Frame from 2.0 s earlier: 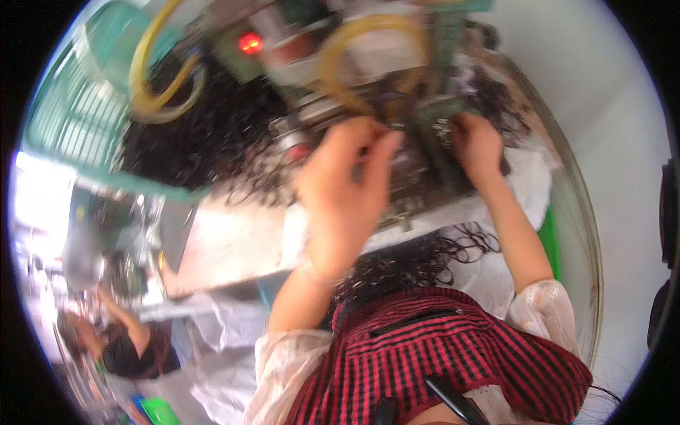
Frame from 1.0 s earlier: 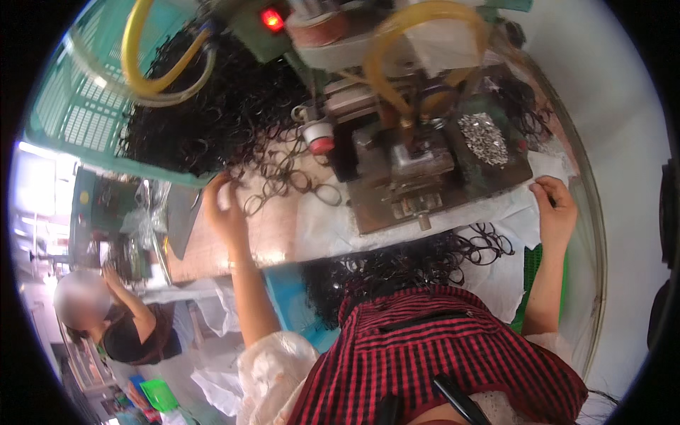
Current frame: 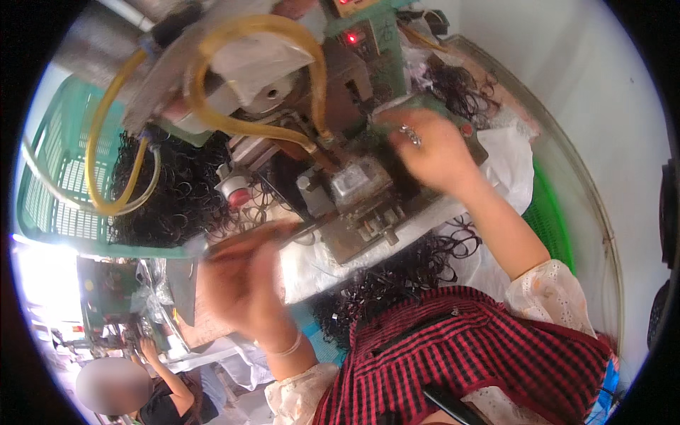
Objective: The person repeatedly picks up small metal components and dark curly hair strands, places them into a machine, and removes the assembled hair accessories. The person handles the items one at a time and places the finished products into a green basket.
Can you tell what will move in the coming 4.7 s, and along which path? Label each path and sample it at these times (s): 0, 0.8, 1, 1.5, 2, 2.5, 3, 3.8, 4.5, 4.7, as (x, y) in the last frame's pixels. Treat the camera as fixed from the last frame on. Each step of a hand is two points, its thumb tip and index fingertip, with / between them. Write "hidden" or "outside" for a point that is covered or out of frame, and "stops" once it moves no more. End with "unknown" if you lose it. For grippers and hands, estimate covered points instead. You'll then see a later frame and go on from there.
dark eyeglass frame: (266, 236) (328, 162) (350, 141) (350, 141) (330, 137) (352, 256) hidden hidden hidden hidden
dark eyeglass frame: hidden hidden (281, 237) (277, 233) (266, 232) (198, 266) (324, 158) (382, 123) (333, 134) (331, 136)
left hand: (257, 240)/(237, 233) (297, 210)/(291, 208) (197, 272)/(195, 266) (283, 244)/(283, 237) (248, 227)/(248, 225) (181, 274)/(174, 268) (331, 172)/(321, 167) (227, 256)/(221, 249) (234, 221)/(231, 220) (227, 223)/(223, 219)
right hand: (398, 145)/(386, 123) (419, 137)/(415, 134) (443, 135)/(438, 127) (469, 144)/(468, 135) (369, 159)/(362, 134) (377, 190)/(359, 145) (434, 141)/(437, 132) (430, 127)/(427, 118) (370, 159)/(364, 137) (367, 165)/(363, 132)

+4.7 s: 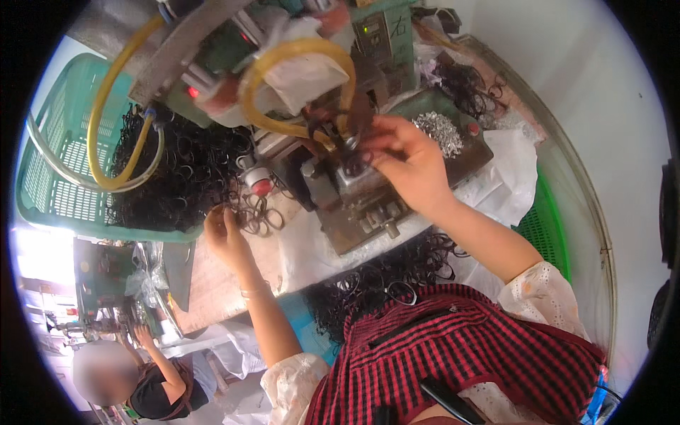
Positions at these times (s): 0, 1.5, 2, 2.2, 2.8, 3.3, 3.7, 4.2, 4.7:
dark eyeglass frame: (228, 212) (336, 131) (336, 131) (336, 131) (337, 229) hidden hidden hidden hidden
dark eyeglass frame: hidden hidden (203, 235) (204, 225) (195, 233) (327, 139) (349, 130) stops
left hand: (226, 209)/(222, 205) (220, 206)/(217, 199) (188, 227)/(191, 229) (199, 220)/(199, 222) (187, 239)/(181, 234) (337, 157)/(324, 150) (324, 203)/(303, 194) (209, 211)/(204, 215) (241, 245)/(239, 234)
right hand: (373, 156)/(370, 123) (438, 127)/(435, 119) (499, 158)/(498, 149) (424, 156)/(418, 141) (369, 175)/(360, 139) (438, 129)/(438, 121) (436, 130)/(438, 124) (436, 121)/(434, 111) (426, 153)/(420, 144)

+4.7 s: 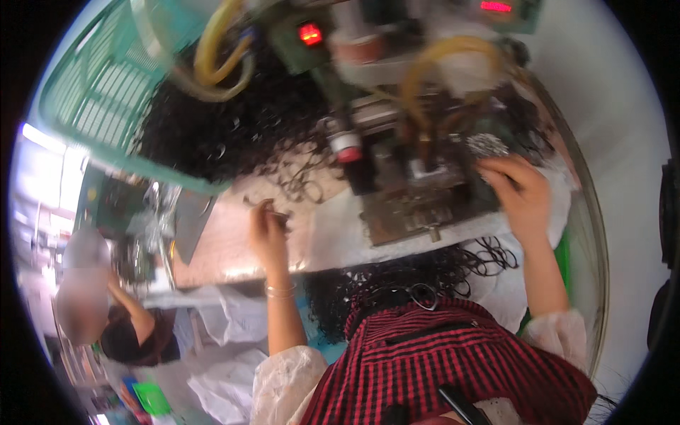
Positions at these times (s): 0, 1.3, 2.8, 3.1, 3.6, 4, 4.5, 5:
dark eyeglass frame: (441, 127) (406, 217) hidden hidden hidden hidden hidden hidden
dark eyeglass frame: (270, 212) (300, 131) (450, 129) (450, 129) (450, 129) (409, 212) hidden hidden
dark eyeglass frame: hidden hidden (227, 178) (257, 188) (280, 196) (282, 154) (376, 153) (468, 116)
left hand: (271, 211)/(272, 200) (309, 133)/(295, 132) (208, 170)/(213, 170) (240, 180)/(246, 182) (268, 190)/(266, 182) (317, 151)/(297, 138) (409, 170)/(397, 163) (447, 149)/(440, 138)
right hand: (486, 171)/(483, 161) (435, 182)/(424, 163) (498, 150)/(494, 135) (502, 156)/(503, 147) (502, 166)/(499, 158) (430, 158)/(436, 120) (483, 155)/(486, 142) (486, 161)/(483, 149)

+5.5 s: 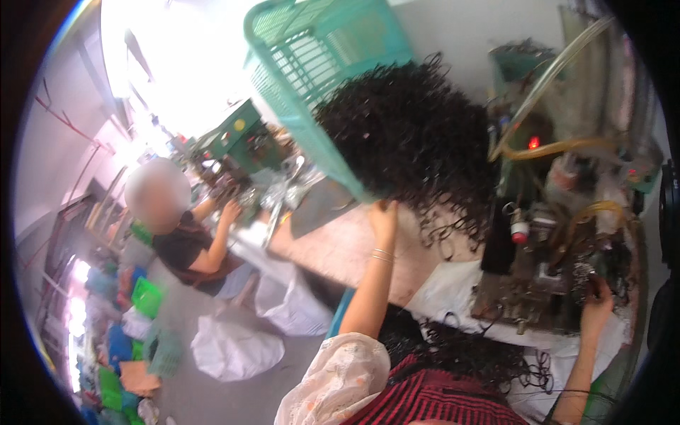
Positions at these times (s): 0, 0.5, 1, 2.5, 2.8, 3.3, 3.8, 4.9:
dark eyeglass frame: (574, 253) (574, 253) (547, 242) hidden hidden hidden hidden hidden
dark eyeglass frame: hidden (395, 218) (439, 233) (564, 246) (564, 246) (564, 246) (531, 291) hidden
dark eyeglass frame: hidden hidden hidden hidden (438, 223) (375, 225) (410, 209) (438, 250)
left hand: (396, 200)/(386, 198) (397, 227)/(394, 226) (439, 234)/(439, 226) (440, 231)/(440, 228) (453, 231)/(442, 218) (377, 218)/(386, 217) (412, 205)/(418, 203) (478, 253)/(466, 232)
right hand: (592, 289)/(595, 276) (601, 317)/(604, 309) (549, 269)/(564, 247) (592, 297)/(595, 288) (577, 276)/(580, 269) (575, 302)/(580, 290) (543, 265)/(560, 240) (587, 284)/(592, 275)

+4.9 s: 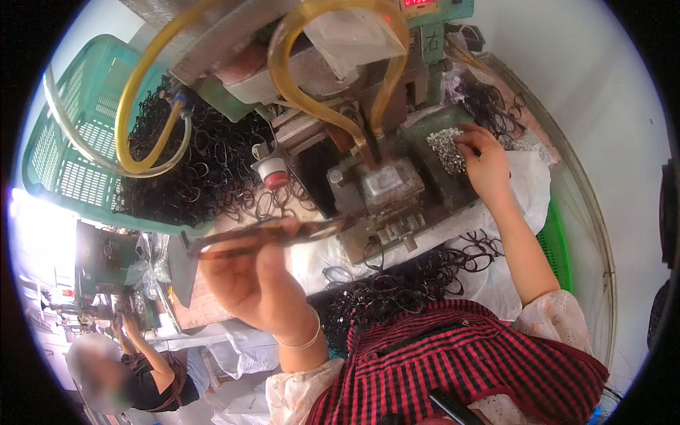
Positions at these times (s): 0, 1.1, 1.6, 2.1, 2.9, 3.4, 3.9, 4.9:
dark eyeglass frame: (271, 236) (253, 199) (332, 176) (376, 129) (413, 131) (377, 136) (364, 229) hidden
dark eyeglass frame: hidden hidden hidden hidden (239, 229) (248, 220) (237, 215) (397, 139)
left hand: (263, 242)/(230, 234) (247, 203)/(229, 190) (364, 181)/(351, 169) (371, 166)/(352, 156) (239, 221)/(244, 224) (251, 211)/(251, 210) (235, 222)/(218, 210) (388, 187)/(377, 179)
right hand: (462, 146)/(461, 135) (382, 180)/(383, 144) (445, 148)/(444, 134) (429, 143)/(428, 138) (484, 157)/(481, 150) (409, 161)/(405, 138) (389, 191)/(385, 145) (461, 142)/(461, 129)

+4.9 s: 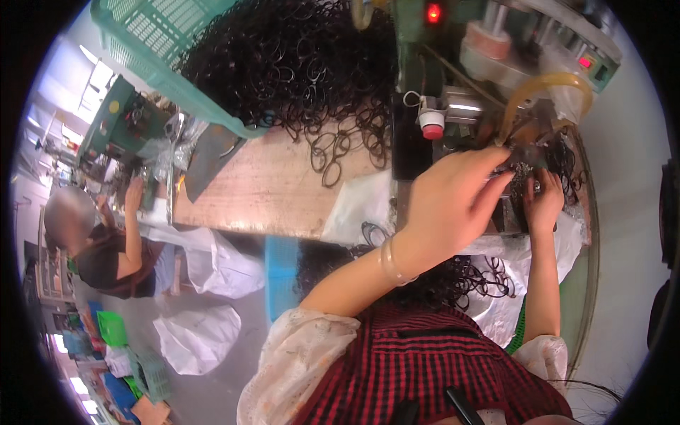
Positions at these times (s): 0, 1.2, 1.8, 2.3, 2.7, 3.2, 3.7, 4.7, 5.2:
dark eyeglass frame: (526, 143) (478, 128) (422, 198) hidden hidden hidden hidden hidden hidden
dark eyeglass frame: hidden (336, 159) (344, 90) (409, 153) (526, 106) (521, 121) (499, 138) (442, 154) hidden
dark eyeglass frame: hidden hidden hidden hidden hidden hidden hidden (336, 131) (481, 142)
left hand: (497, 176)/(496, 164) (344, 147)/(341, 142) (398, 96)/(384, 70) (450, 176)/(445, 163) (511, 154)/(507, 132) (510, 158)/(508, 135) (311, 123)/(315, 119) (331, 123)/(328, 119) (485, 161)/(480, 150)
right hand: (531, 179)/(536, 169) (490, 164)/(500, 141) (481, 162)/(496, 134) (514, 210)/(528, 195) (534, 179)/(538, 172) (516, 172)/(516, 157) (530, 184)/(531, 174) (485, 163)/(499, 133) (523, 182)/(528, 173)

